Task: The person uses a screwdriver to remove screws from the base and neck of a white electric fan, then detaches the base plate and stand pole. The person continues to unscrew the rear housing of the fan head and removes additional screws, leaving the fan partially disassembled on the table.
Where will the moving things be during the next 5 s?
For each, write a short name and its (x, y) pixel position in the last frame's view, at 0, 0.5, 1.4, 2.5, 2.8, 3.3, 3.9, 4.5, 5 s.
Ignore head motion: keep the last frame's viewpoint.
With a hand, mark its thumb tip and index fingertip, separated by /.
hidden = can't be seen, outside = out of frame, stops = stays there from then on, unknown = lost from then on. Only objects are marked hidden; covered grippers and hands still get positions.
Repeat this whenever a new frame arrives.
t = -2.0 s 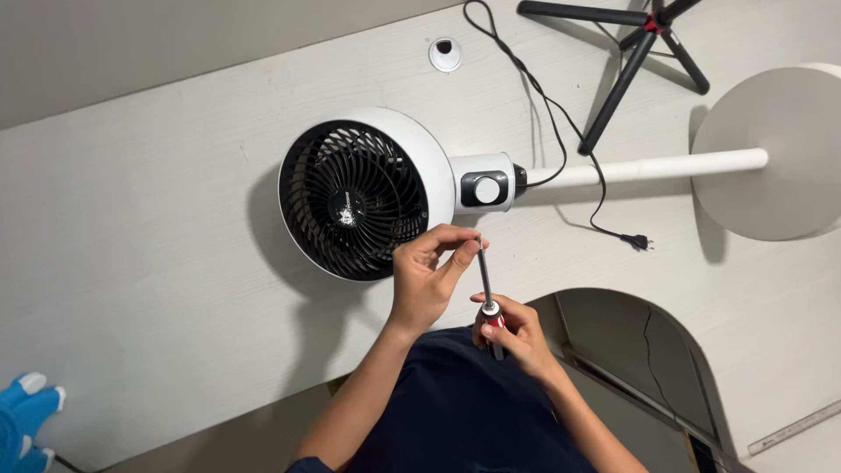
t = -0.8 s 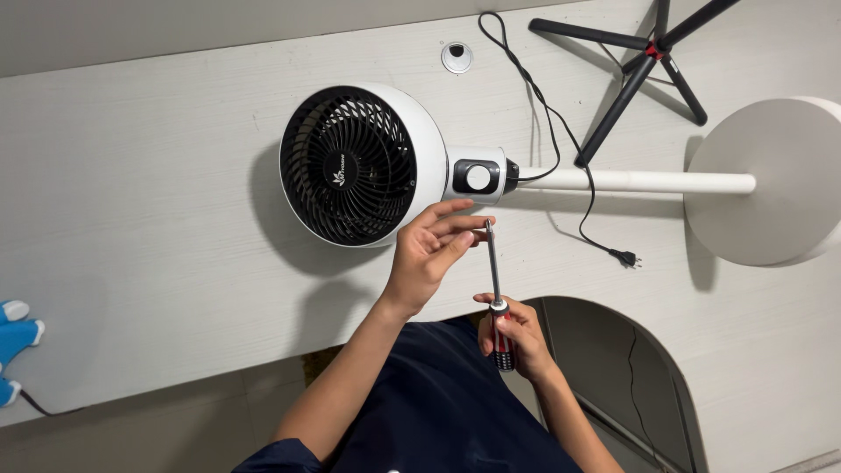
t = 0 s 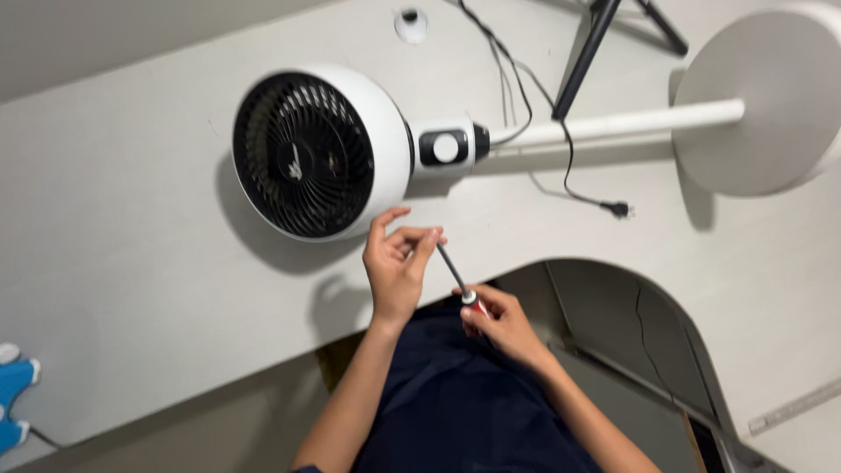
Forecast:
screwdriver with stars-and-stripes handle: (477, 309) (537, 314) (564, 244) (611, 121) (611, 113) (569, 92) (551, 91) (540, 98) (558, 78)
metal screwdriver shaft: (451, 267) (509, 252) (509, 206) (535, 127) (535, 123) (529, 116) (525, 119) stops
white electric pedestal fan: (444, 145) (444, 145) (444, 145) (459, 143) (459, 146) (462, 151) stops
left hand: (432, 231)/(411, 208) (463, 233)/(467, 239) (513, 205)/(502, 199) (475, 171)/(494, 140) (470, 177)/(495, 146) (463, 179)/(492, 140) (469, 172)/(488, 143) (466, 174)/(473, 134) (462, 162)/(476, 130)
right hand: (462, 312)/(454, 292) (533, 303)/(513, 285) (579, 253)/(571, 226) (609, 119)/(647, 98) (608, 109)/(645, 92) (542, 105)/(574, 74) (534, 100)/(534, 69) (524, 106)/(531, 88) (536, 97)/(547, 90)

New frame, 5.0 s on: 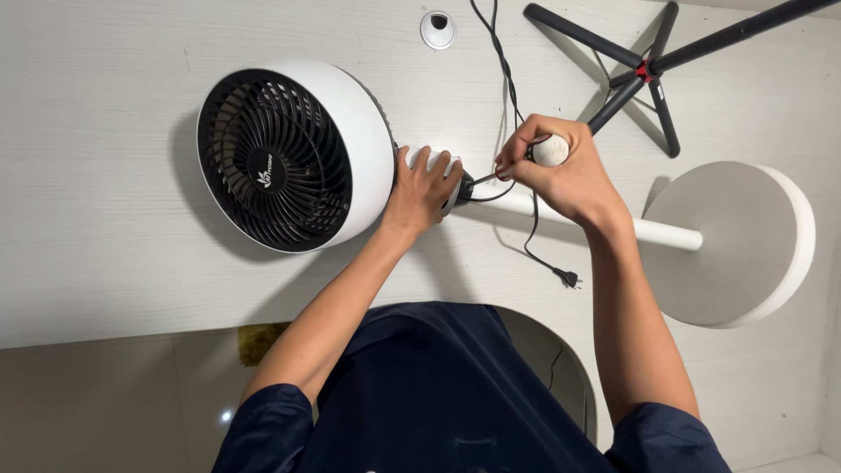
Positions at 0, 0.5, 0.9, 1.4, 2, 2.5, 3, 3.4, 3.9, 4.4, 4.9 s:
screwdriver with stars-and-stripes handle: (536, 154) (537, 138) (537, 135) (549, 118) (543, 133) (527, 107) (536, 122) (532, 119) (635, 179) (615, 229) (586, 260)
metal screwdriver shaft: (484, 179) (485, 171) (482, 172) (488, 166) (488, 169) (489, 161) (488, 166) (488, 168) (525, 175) (542, 242) (489, 235)
white electric pedestal fan: (428, 179) (432, 174) (432, 176) (432, 177) (432, 174) (433, 171) (431, 167) (429, 170) (450, 168) stops
left hand: (434, 188)/(458, 161) (438, 194)/(458, 162) (435, 190)/(458, 161) (433, 200)/(459, 162) (434, 202)/(457, 162) (437, 206)/(461, 160) (438, 197)/(461, 153) (436, 204)/(460, 154) (510, 197)/(504, 147) (537, 250)/(514, 252) (428, 196)/(423, 198)
right hand: (507, 165)/(520, 162) (527, 101)/(539, 107) (520, 98)/(534, 111) (530, 101)/(567, 69) (536, 112)/(550, 116) (510, 75)/(522, 68) (524, 118)/(541, 100) (516, 116)/(530, 111) (672, 169)/(701, 164) (687, 202)/(682, 204) (610, 233)/(612, 215)

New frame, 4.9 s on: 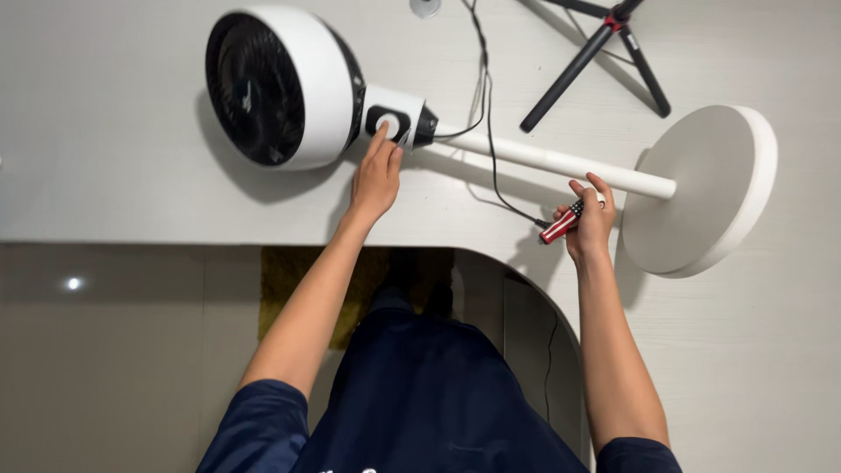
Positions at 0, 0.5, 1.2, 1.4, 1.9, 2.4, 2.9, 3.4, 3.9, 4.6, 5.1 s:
screwdriver with stars-and-stripes handle: (568, 221) (529, 213) (498, 222) (493, 229) (486, 266) (521, 243) (563, 158) (541, 135) (535, 124) (514, 96) (487, 55)
metal screwdriver shaft: (454, 180) (428, 187) (432, 172) (434, 173) (462, 190) (470, 189) (481, 129) (472, 116) (468, 109) (454, 97) (441, 78)
white electric pedestal fan: (392, 118) (392, 118) (392, 118) (392, 118) (392, 118) (392, 118) (392, 118) (413, 101) (411, 103) stops
left hand: (400, 146)/(399, 153) (407, 174)/(417, 178) (422, 162)/(441, 168) (426, 160)/(445, 170) (441, 122)/(459, 153) (443, 141)/(455, 163) (451, 153)/(439, 139) (429, 148)/(455, 126) (422, 140)/(452, 130) stops
right hand: (588, 190)/(592, 174) (574, 197)/(565, 199) (502, 225)/(499, 215) (492, 232)/(489, 218) (481, 267)/(475, 239) (537, 250)/(536, 227) (563, 156)/(599, 148) (537, 132)/(568, 120) (529, 120)/(562, 106) (502, 96)/(534, 71) (472, 56)/(499, 19)

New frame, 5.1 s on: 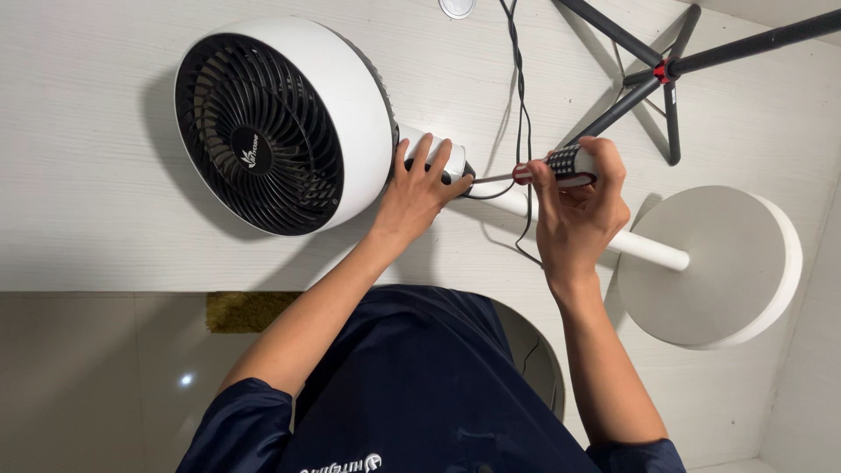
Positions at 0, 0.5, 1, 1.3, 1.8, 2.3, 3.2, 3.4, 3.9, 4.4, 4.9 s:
screwdriver with stars-and-stripes handle: (555, 167) (552, 161) (544, 155) (536, 155) (540, 160) (529, 159) (531, 153) (539, 148) (535, 153) (536, 153) (541, 147)
white electric pedestal fan: (431, 160) (431, 161) (436, 166) (438, 168) stops
right hand: (533, 158)/(580, 135) (532, 154)/(574, 126) (527, 148)/(562, 117) (523, 157)/(546, 127) (523, 159)/(543, 139) (515, 162)/(520, 136) (523, 157)/(522, 132) (511, 145)/(534, 124) (530, 160)/(527, 124) (514, 157)/(532, 103) (523, 150)/(545, 107)

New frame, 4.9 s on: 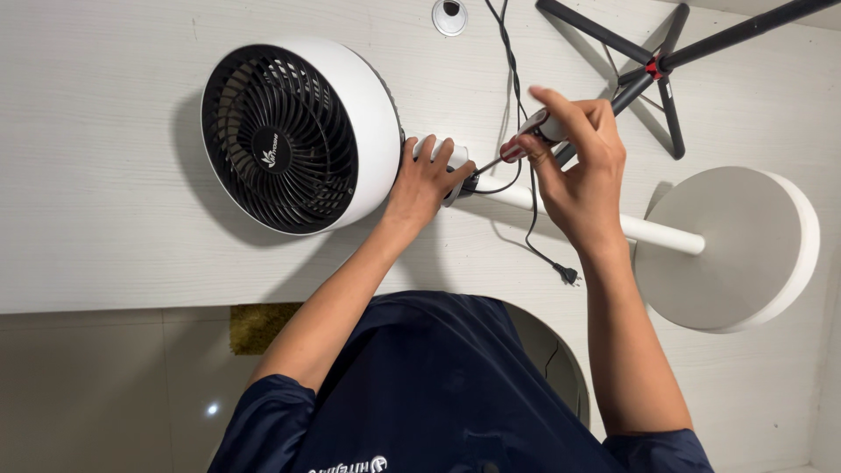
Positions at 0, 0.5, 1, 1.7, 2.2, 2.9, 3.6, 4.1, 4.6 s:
screwdriver with stars-and-stripes handle: (534, 133) (525, 133) (521, 131) (529, 128) (537, 138) (542, 138) (544, 131) stops
right hand: (517, 137)/(535, 93) (513, 138)/(536, 81) (527, 138)/(525, 93) (526, 121)/(535, 95) (535, 129)/(554, 115) (556, 142)/(556, 111) (549, 129)/(560, 96) (555, 123)/(572, 89) (547, 127)/(563, 113)

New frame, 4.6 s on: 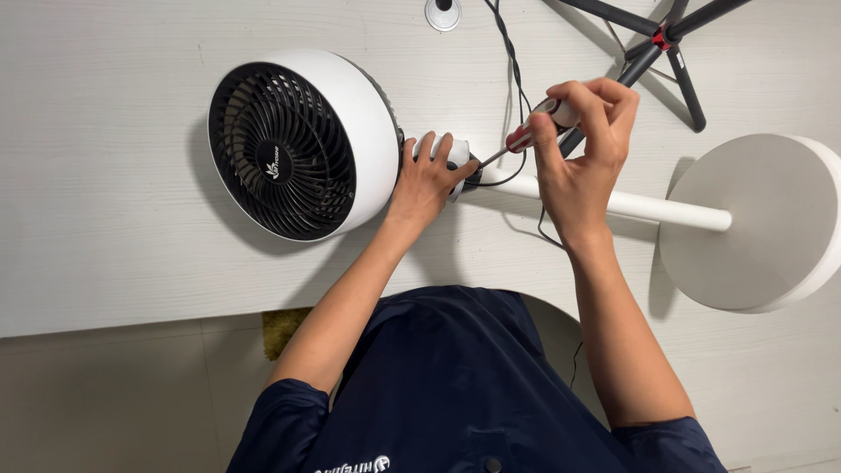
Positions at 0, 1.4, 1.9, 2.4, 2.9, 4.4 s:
screwdriver with stars-and-stripes handle: (541, 124) (535, 118) (539, 124) (529, 132) (525, 129) (517, 135)
metal screwdriver shaft: (493, 158) (493, 155) (494, 157) (487, 160) (487, 160) (475, 161)
white electric pedestal fan: (436, 166) (431, 169) (428, 169) (424, 170) stops
left hand: (440, 174)/(476, 162) (446, 206)/(472, 164) (451, 212)/(468, 167) (457, 205)/(465, 170) (458, 195)/(464, 173) (458, 187)/(458, 176)
right hand: (539, 116)/(552, 100) (544, 126)/(555, 90) (537, 119)/(554, 88) (517, 123)/(540, 102) (530, 121)/(534, 92) (506, 121)/(529, 101)

